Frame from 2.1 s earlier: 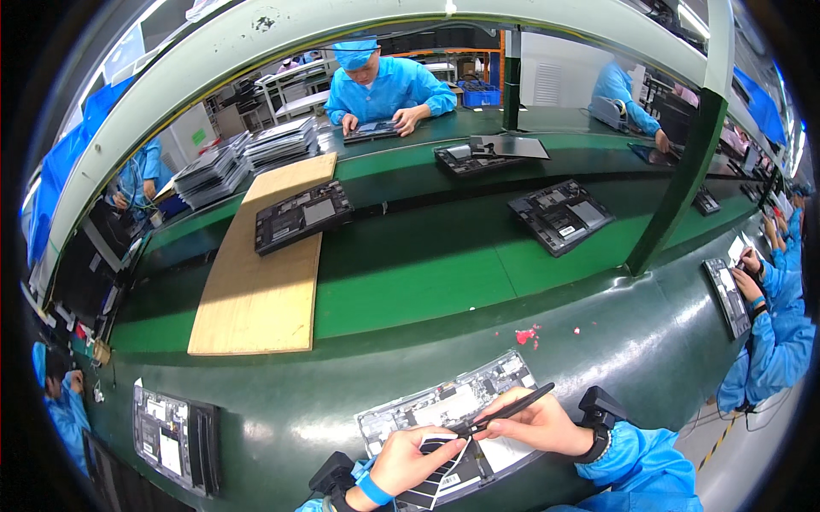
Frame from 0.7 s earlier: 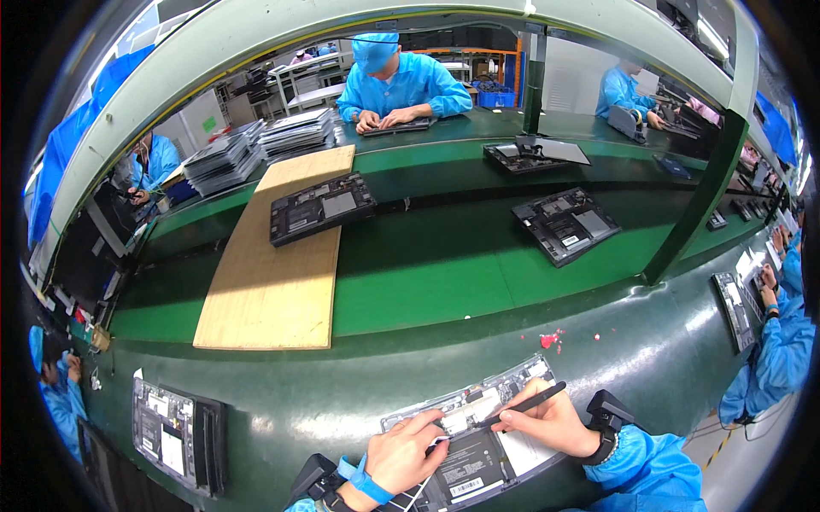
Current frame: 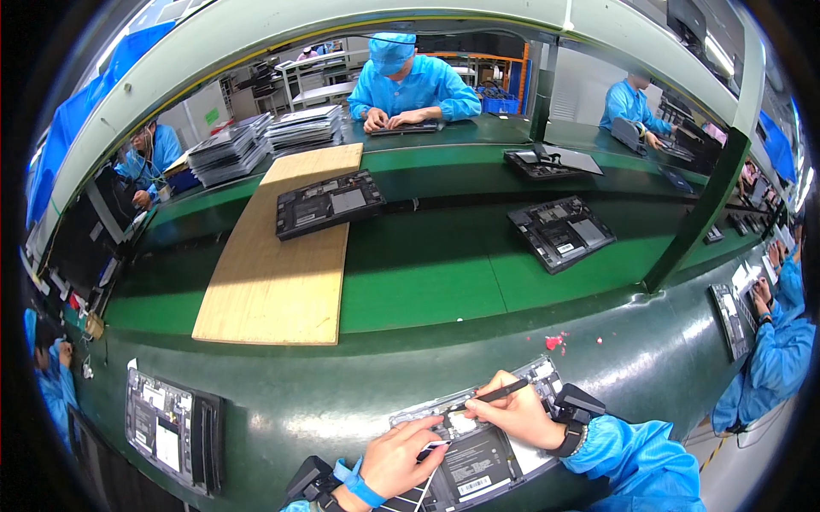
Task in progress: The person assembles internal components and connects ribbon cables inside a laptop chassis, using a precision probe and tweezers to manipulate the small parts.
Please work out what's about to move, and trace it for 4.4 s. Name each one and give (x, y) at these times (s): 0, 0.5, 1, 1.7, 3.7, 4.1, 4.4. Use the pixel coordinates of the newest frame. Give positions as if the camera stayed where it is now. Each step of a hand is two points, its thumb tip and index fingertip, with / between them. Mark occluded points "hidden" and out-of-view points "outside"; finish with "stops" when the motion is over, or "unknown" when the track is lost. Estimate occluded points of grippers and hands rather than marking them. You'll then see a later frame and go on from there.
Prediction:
black tweezers: (493, 394) (513, 383) (507, 388) (587, 403) (586, 386) (542, 406) (584, 358)
sheet of black tape strips: (413, 493) (402, 490) (402, 488) (393, 488) hidden (459, 476) (459, 472)
open laptop chassis: (480, 438) (480, 438) (480, 438) (483, 431) (348, 185) stops
open laptop chassis: (561, 233) (561, 233) (561, 233) (561, 233) (480, 426) (474, 422) (474, 422)
left hand: (443, 449)/(438, 441) (448, 445)/(436, 440) (445, 448)/(439, 441) (400, 487)/(403, 486) (408, 509)/(408, 507) (480, 440)/(473, 426) (482, 444)/(479, 433)
right hand: (472, 407)/(484, 397) (488, 393)/(499, 388) (494, 399)/(493, 384) (570, 414)/(579, 403) (568, 396)/(569, 384) (540, 411)/(527, 402) (568, 368)/(564, 354)

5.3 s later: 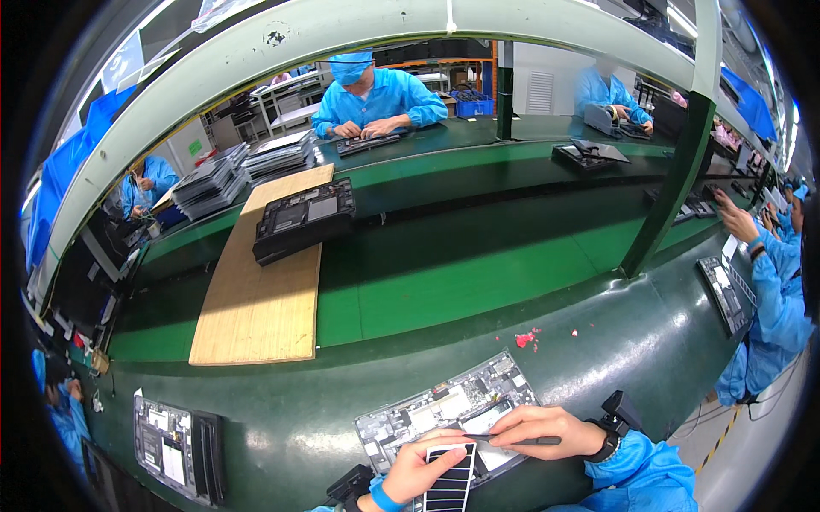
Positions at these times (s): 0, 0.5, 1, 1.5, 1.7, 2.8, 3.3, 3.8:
black tweezers: (515, 439) (526, 426) (522, 434) (517, 427) (512, 431) (505, 418) stops
left hand: (464, 455)/(471, 442) (463, 457)/(472, 445) (462, 460)/(471, 451) (463, 459)/(463, 447) (462, 461)/(460, 453) (452, 453)/(457, 442) stops
right hand: (514, 446)/(496, 440) (516, 441)/(504, 427) (513, 446)/(500, 434) (506, 442)/(496, 427) (502, 445)/(492, 432) (489, 422)/(498, 416) stops

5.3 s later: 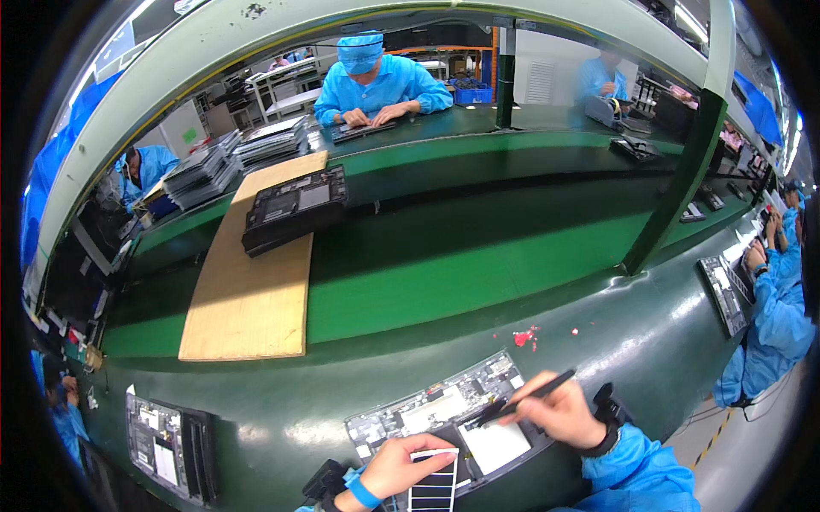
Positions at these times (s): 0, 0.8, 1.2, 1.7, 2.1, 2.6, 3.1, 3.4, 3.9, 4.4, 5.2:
black tweezers: (534, 394) (510, 344) (509, 341) (538, 344) (510, 421) (491, 450) (487, 448) (504, 426) (503, 426) (505, 437) (490, 441)
sheet of black tape strips: (433, 483) (462, 460) (459, 456) (454, 455) (441, 480) (440, 488) (437, 489) (428, 490) (430, 490) (437, 487) (436, 495)
left hand: (452, 457)/(452, 448) (475, 411)/(485, 387) (474, 407)/(487, 380) (471, 417)/(463, 388) (447, 451)/(442, 452) (436, 459)/(432, 452) (438, 457)/(435, 451) (437, 460)/(434, 448) (436, 462)/(434, 450) (432, 458)/(433, 447) (441, 466)/(438, 457)
right hand: (520, 405)/(514, 397) (503, 356)/(501, 355) (504, 355)/(497, 351) (526, 355)/(521, 347) (493, 435)/(478, 418) (464, 457)/(460, 439) (466, 451)/(458, 431) (486, 435)/(467, 417) (484, 444)/(470, 430) (479, 450)/(472, 433) (469, 456)/(457, 445)

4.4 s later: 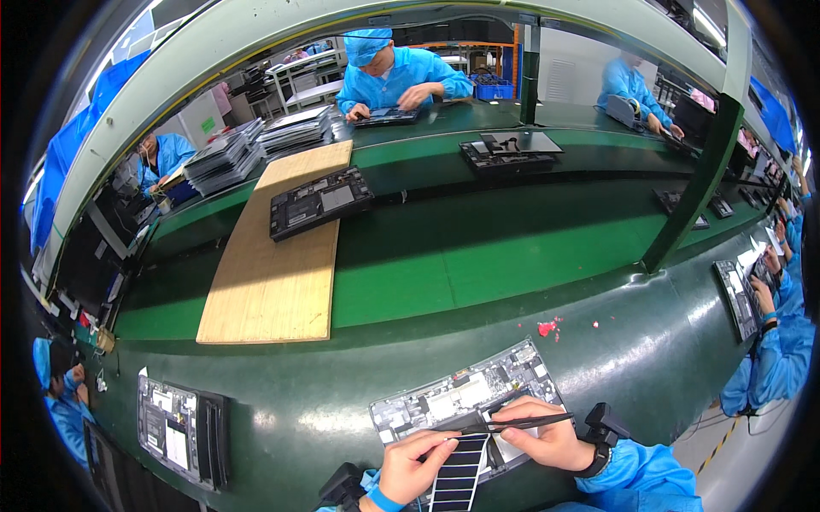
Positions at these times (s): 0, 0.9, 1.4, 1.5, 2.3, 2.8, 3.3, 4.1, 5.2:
black tweezers: (528, 422) (513, 427) (503, 386) (500, 387) (477, 384) (475, 383) (505, 359) (572, 313) (427, 213)
sheet of black tape strips: (457, 474) (456, 482) (420, 469) (420, 468) (413, 463) (419, 464) (425, 473) (430, 469) (309, 433)
open laptop chassis: (469, 412) (469, 412) (469, 412) (469, 412) (469, 412) (469, 412) (469, 412) (469, 412) (341, 256)
left hand: (455, 444)/(455, 433) (462, 453)/(459, 444) (436, 437)/(436, 427) (434, 435)/(433, 426) (423, 433)/(421, 426) (432, 432)/(427, 425) (440, 448)/(437, 442) (434, 444)/(430, 439) (272, 414)/(279, 385)
right hand: (502, 436)/(496, 418) (492, 442)/(481, 431) (488, 402)/(486, 391) (483, 400)/(483, 390) (457, 394)/(463, 387) (458, 392)/(466, 386) (485, 368)/(488, 363) (563, 311)/(563, 311) (413, 225)/(412, 239)

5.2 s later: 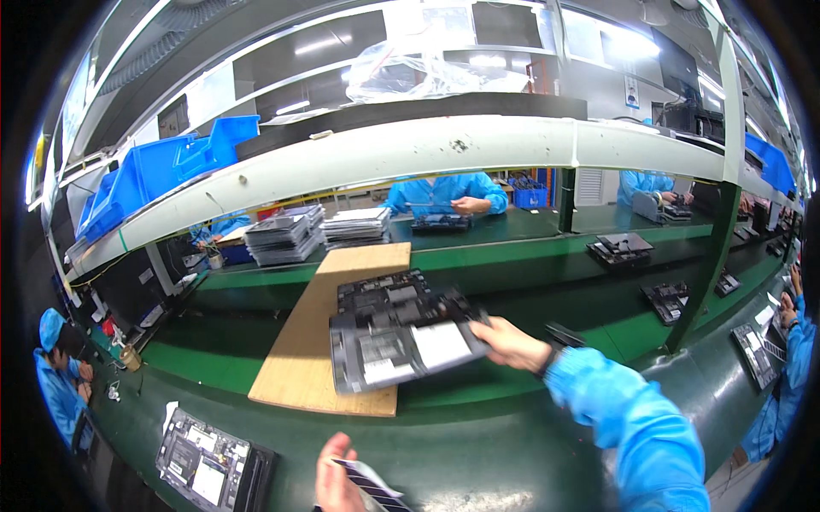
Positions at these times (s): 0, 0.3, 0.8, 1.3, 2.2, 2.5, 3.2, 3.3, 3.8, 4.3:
black tweezers: (484, 315) (452, 284) (699, 309) (690, 314) hidden hidden (585, 472) (585, 475) (581, 474) (594, 467)
sheet of black tape strips: (372, 488) (439, 488) hidden hidden hidden outside outside outside stops
open laptop chassis: (407, 346) (388, 288) stops
open laptop chassis: (670, 301) (670, 301) (670, 301) (658, 309) (748, 332) (607, 481) (555, 489) stops
left hand: (340, 467)/(347, 445) (425, 488)/(427, 472) (410, 487)/(412, 483) (385, 471)/(384, 471) (506, 482)/(514, 483) (538, 497)/(541, 503) (533, 508)/(529, 503) (536, 507)/(529, 504) (539, 510)/(530, 510) outside/(548, 511)
right hand: (473, 324)/(469, 336) (439, 278)/(436, 289) (694, 317)/(692, 322) (688, 316)/(699, 317) (772, 352)/(781, 334) (675, 467)/(673, 455) (575, 488)/(564, 478) (573, 489)/(564, 478) (570, 488)/(559, 481) (583, 477)/(582, 467)

